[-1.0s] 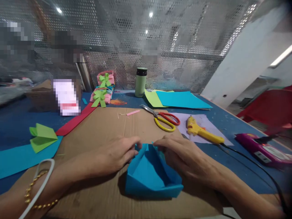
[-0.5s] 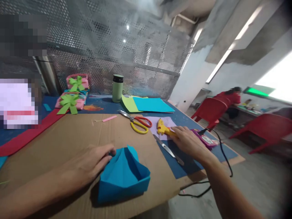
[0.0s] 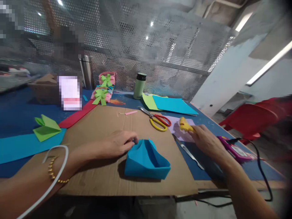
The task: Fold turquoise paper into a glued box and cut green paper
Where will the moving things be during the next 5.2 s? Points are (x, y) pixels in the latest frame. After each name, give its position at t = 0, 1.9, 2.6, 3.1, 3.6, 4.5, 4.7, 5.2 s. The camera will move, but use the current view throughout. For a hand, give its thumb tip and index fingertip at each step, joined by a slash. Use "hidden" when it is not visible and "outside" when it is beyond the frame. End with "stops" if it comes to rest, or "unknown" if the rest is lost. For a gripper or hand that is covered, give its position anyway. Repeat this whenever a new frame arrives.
yellow hot glue gun: (188, 127) (161, 144) (164, 145) (164, 142) (202, 128) (202, 143) stops
left hand: (134, 143)/(136, 146) (134, 148)/(136, 153) (135, 148)/(135, 155) (135, 149)/(135, 155) (134, 149)/(134, 155) (133, 150)/(132, 155) (133, 150)/(131, 155) (138, 149)/(137, 154)
right hand: (189, 130)/(188, 131) (167, 148)/(172, 153) (170, 150)/(175, 156) (170, 147)/(176, 153) (204, 136)/(207, 137) (153, 151)/(147, 151) (152, 158)/(146, 155) (150, 155)/(144, 154)

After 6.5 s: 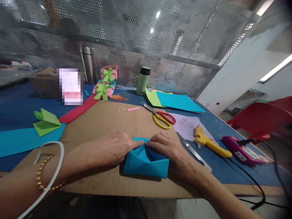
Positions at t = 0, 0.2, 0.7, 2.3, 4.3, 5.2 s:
folded turquoise paper box: (146, 159) (146, 159) (146, 158) (134, 134) (134, 132) (135, 131)
left hand: (136, 153)/(141, 153) (135, 152)/(142, 152) (137, 145)/(140, 151) (138, 126)/(133, 124) (130, 122)/(132, 117) (130, 122)/(130, 121)
right hand: (153, 155)/(146, 152) (153, 155)/(146, 153) (150, 146)/(150, 148) (149, 122)/(152, 129) (145, 124)/(140, 120) (146, 123)/(143, 119)

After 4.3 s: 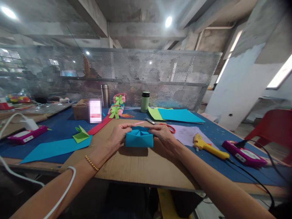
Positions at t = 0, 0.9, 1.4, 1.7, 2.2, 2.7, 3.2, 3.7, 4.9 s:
folded turquoise paper box: (139, 137) (140, 137) (139, 139) (140, 143) (138, 143) (139, 143) (139, 143) (140, 146) (141, 148)
left hand: (136, 130)/(137, 127) (135, 130)/(136, 130) (138, 127)/(132, 131) (141, 132)/(139, 133) (141, 131)/(135, 137) (139, 131)/(138, 135) (139, 132)/(138, 135) (141, 134)/(141, 137) (141, 134)/(139, 138)
right hand: (147, 131)/(143, 129) (148, 130)/(145, 129) (149, 131)/(144, 131) (148, 133)/(143, 133) (147, 133)/(142, 133) (146, 130)/(146, 136) (146, 131)/(149, 136) (143, 134)/(147, 138) (145, 133)/(150, 139)

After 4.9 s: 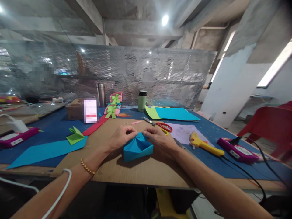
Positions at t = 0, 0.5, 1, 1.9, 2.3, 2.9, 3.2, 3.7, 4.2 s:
folded turquoise paper box: (138, 148) (139, 145) (140, 142) (137, 142) (138, 143) (142, 146) (141, 146) (143, 150) (143, 150)
left hand: (138, 133)/(136, 138) (136, 128)/(135, 135) (137, 129)/(130, 135) (137, 131)/(133, 137) (137, 132)/(133, 138) (141, 135)/(133, 140) (140, 135)/(133, 141) stops
right hand: (141, 132)/(147, 138) (141, 132)/(146, 136) (143, 130)/(148, 134) (143, 127)/(147, 136) (143, 130)/(148, 137) (139, 133)/(145, 137) (139, 133)/(144, 138) (139, 136)/(142, 139) (138, 138)/(143, 141)

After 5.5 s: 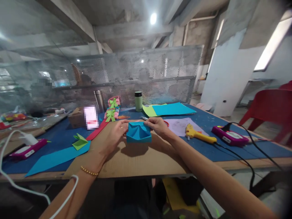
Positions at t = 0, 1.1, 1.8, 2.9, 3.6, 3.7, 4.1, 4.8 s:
folded turquoise paper box: (138, 132) (133, 125) (134, 126) (132, 128) (131, 134) (134, 135) (137, 130) (136, 131)
right hand: (143, 122)/(148, 128) (141, 125)/(143, 127) (141, 130)/(144, 132) (138, 134)/(138, 126) (136, 136)/(134, 128) (135, 135)/(132, 128) (138, 128)/(137, 127) (137, 130)/(136, 129)

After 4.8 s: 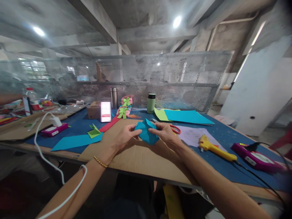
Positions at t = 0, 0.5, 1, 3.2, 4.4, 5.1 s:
folded turquoise paper box: (147, 131) (142, 129) (142, 129) (144, 133) (143, 137) (142, 136)
left hand: (143, 130)/(144, 133) (143, 128)/(142, 129) (142, 126)/(141, 124) (142, 129)/(144, 126) (142, 133)/(143, 134) (142, 131)/(144, 133)
right hand: (148, 130)/(147, 130) (151, 125)/(148, 125) (149, 130)/(148, 132) (149, 128)/(147, 127) (151, 134)/(145, 135) (151, 127)/(148, 133)

